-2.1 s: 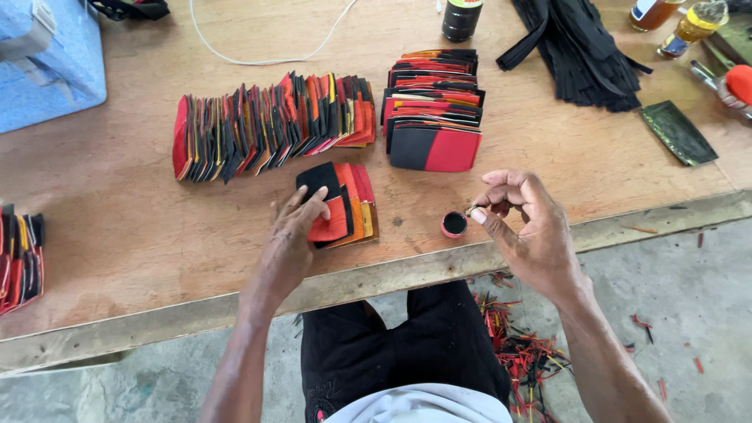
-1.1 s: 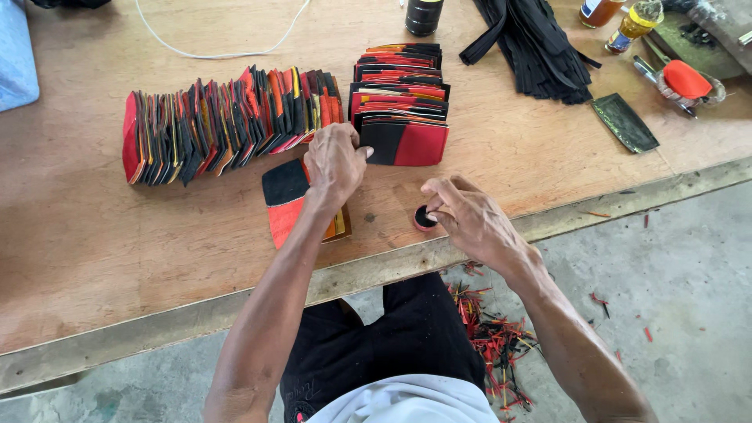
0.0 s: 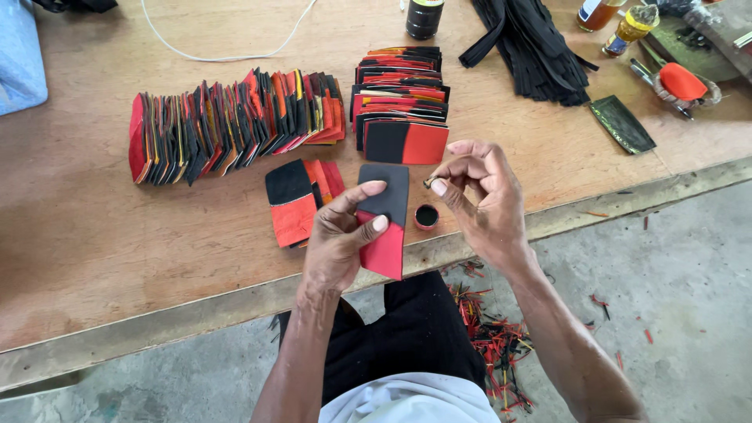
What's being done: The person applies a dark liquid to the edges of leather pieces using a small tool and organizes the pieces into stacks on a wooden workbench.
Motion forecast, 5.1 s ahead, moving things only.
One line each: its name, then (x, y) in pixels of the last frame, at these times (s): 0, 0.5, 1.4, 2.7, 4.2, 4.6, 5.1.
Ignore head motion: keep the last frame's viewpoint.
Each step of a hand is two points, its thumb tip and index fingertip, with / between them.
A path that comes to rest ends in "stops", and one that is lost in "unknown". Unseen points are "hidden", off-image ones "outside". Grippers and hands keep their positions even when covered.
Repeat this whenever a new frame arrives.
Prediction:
small edge-dye applicator: (431, 181) (424, 172) (412, 198) (428, 222) (431, 219) (431, 219) (438, 212)
black and crimson leather piece: (383, 221) (388, 227) (379, 203) (269, 206) (289, 208) stops
black and orange-red leather piece: (407, 143) (407, 143) (407, 143) (407, 143) (407, 143) (411, 158) (335, 210)
left hand: (384, 222)/(379, 187) (392, 230)/(388, 190) (387, 206)/(377, 166) (273, 208)/(268, 195) (364, 158)/(377, 121) (377, 158)/(377, 138) (303, 229)/(285, 211)
right hand: (434, 183)/(453, 150) (426, 175)/(445, 141) (414, 199)/(427, 167) (429, 224)/(442, 194) (436, 223)/(430, 196) (435, 222)/(429, 196) (440, 217)/(440, 187)

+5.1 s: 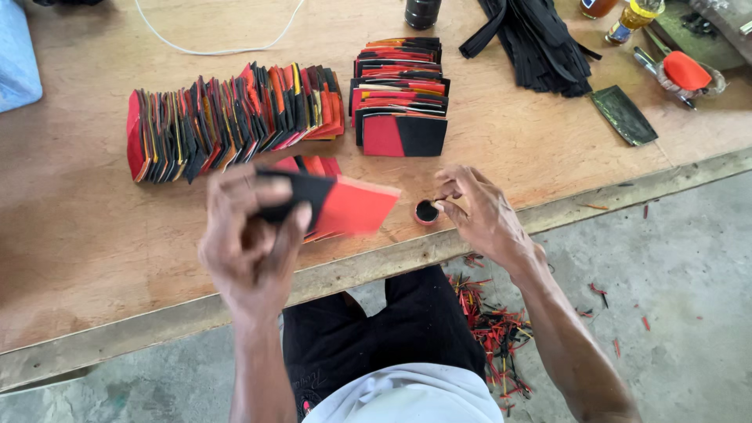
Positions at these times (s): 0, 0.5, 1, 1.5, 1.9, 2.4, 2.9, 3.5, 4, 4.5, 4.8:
small edge-dye applicator: (437, 201) (438, 197) (424, 181) (421, 183) (417, 189) (411, 206) (408, 223) (430, 213) stops
black and orange-red leather piece: (329, 202) (364, 260) (386, 233) (390, 232) (389, 218) (384, 194) (376, 177) (237, 195) (266, 204) (276, 203) (276, 203)
left hand: (299, 220)/(279, 203) (366, 253)/(355, 221) (393, 228)/(383, 189) (396, 227)/(386, 187) (393, 213)/(381, 173) (389, 188)/(370, 148) (378, 169)/(356, 132) (254, 211)/(251, 201) (245, 247)/(271, 219) (349, 165)/(355, 134) (361, 153)/(373, 114)
right hand: (439, 206)/(439, 176) (435, 197)/(447, 170) (427, 184)/(442, 152) (425, 185)/(440, 150) (420, 192)/(434, 157) (413, 207)/(426, 175) (410, 225)/(422, 190) (433, 214)/(448, 179) (433, 208)/(448, 175) (439, 210)/(437, 179) (437, 213)/(430, 183)

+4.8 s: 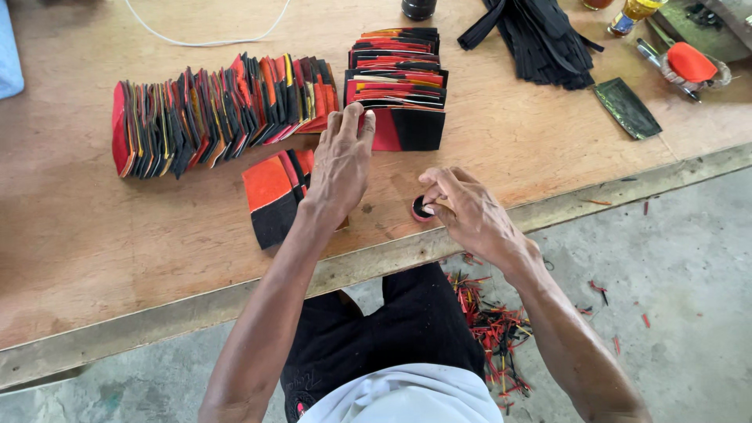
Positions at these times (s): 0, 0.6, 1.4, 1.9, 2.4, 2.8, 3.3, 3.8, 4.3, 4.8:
small edge-dye applicator: (428, 204) (429, 201) (428, 168) (414, 164) (409, 166) (404, 176) (394, 196) (384, 215) (425, 202) (424, 200)
crimson and black leather piece: (402, 129) (403, 130) (362, 207) (376, 221) (380, 221) (375, 208) (363, 186) (346, 166) (226, 193) (252, 199)
left hand: (355, 148)/(367, 108) (361, 144)/(370, 117) (352, 167)/(343, 141) (380, 207)/(368, 166) (384, 207)/(372, 166) (380, 199)/(365, 155) (370, 185)/(343, 134) (353, 157)/(318, 108) (233, 200)/(231, 188) (238, 240)/(251, 213)
right hand: (432, 209)/(425, 179) (434, 205)/(429, 172) (430, 169)/(450, 137) (418, 168)/(436, 130) (412, 168)/(429, 134) (407, 176)/(421, 144) (397, 197)/(409, 162) (388, 215)/(397, 180) (430, 203)/(446, 168) (428, 201)/(442, 169)

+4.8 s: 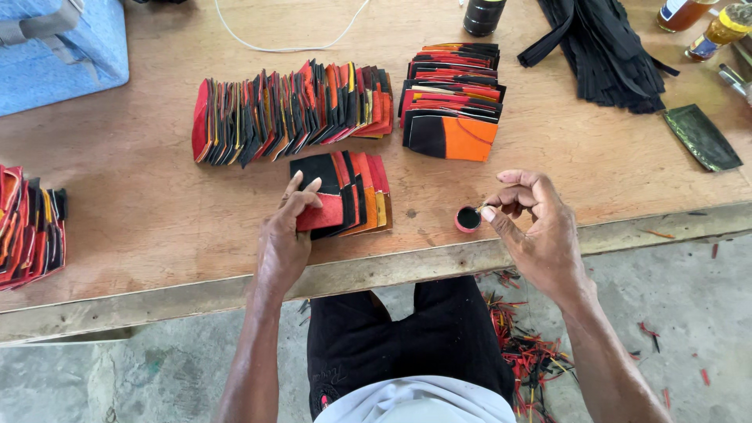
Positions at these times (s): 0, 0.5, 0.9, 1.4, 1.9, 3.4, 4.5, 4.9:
small edge-dye applicator: (481, 209) (482, 212) (486, 214) (484, 207) (493, 198) (448, 181) (432, 216) (462, 214)
black and orange stitched leather piece: (452, 137) (452, 137) (452, 137) (452, 137) (406, 125) (421, 202) (404, 165) (300, 160)
left hand: (298, 230)/(314, 207) (288, 230)/(315, 198) (417, 188)/(455, 146) (419, 149)/(432, 115) (387, 103)/(358, 98) (425, 199)/(415, 163) (408, 168)/(388, 125) (317, 162)/(302, 143)
right hand: (485, 210)/(502, 180) (485, 211)/(504, 181) (491, 218)/(506, 187) (488, 209)/(503, 179) (496, 199)/(515, 168) (450, 183)/(468, 152) (434, 219)/(447, 184) (466, 218)/(481, 183)

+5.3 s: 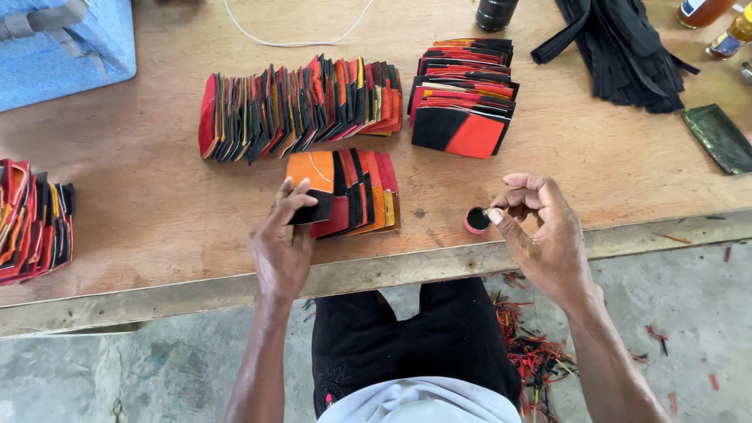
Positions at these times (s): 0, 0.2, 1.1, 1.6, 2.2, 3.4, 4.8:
small edge-dye applicator: (488, 211) (488, 211) (494, 214) (489, 215) (491, 205) (486, 179) (455, 221)
black and orange stitched leather piece: (310, 187) (311, 190) (361, 176) stops
black and bright red leather piece: (457, 133) (457, 133) (457, 133) (446, 118) (400, 192) (444, 223) (416, 163)
left hand: (304, 217)/(310, 201) (307, 224)/(317, 205) (419, 147)/(429, 100) (424, 98)/(421, 88) (385, 183)/(369, 155) (452, 224)/(448, 183) (418, 162)/(388, 116)
right hand: (493, 214)/(510, 182) (493, 212)/(509, 180) (496, 218)/(491, 186) (493, 217)/(488, 185) (489, 205)/(499, 171) (488, 182)/(508, 148) (459, 224)/(474, 189)

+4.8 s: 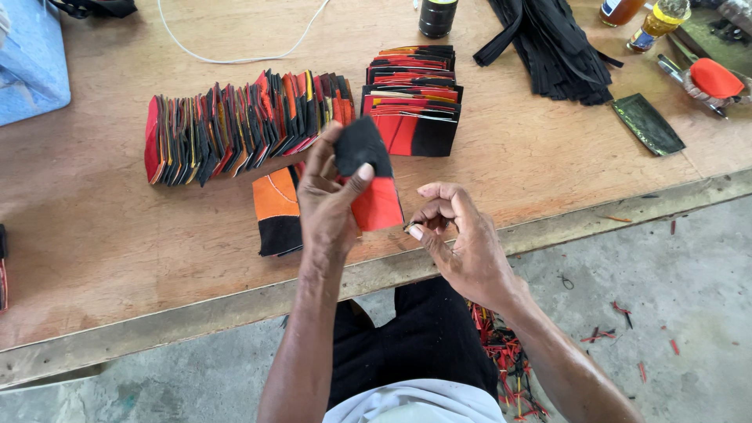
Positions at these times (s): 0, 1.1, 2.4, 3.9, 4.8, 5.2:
small edge-dye applicator: (409, 227) (441, 212) (447, 216) (446, 188) (437, 188) (434, 192)
black and bright red leather piece: (368, 174) (265, 219) (278, 211) stops
red and black stitched leather piece: (414, 136) (414, 136) (421, 138) (406, 235) (409, 234) (406, 225)
left hand: (369, 173)/(336, 131) (246, 262)/(263, 231) (384, 135)/(379, 120) (410, 239)/(405, 200) (416, 238)/(409, 199) (416, 230)/(407, 190)
right hand: (413, 230)/(424, 195) (444, 213)/(460, 182) (452, 218)/(445, 188) (448, 190)/(466, 156) (442, 189)/(456, 158) (439, 192)/(453, 160)

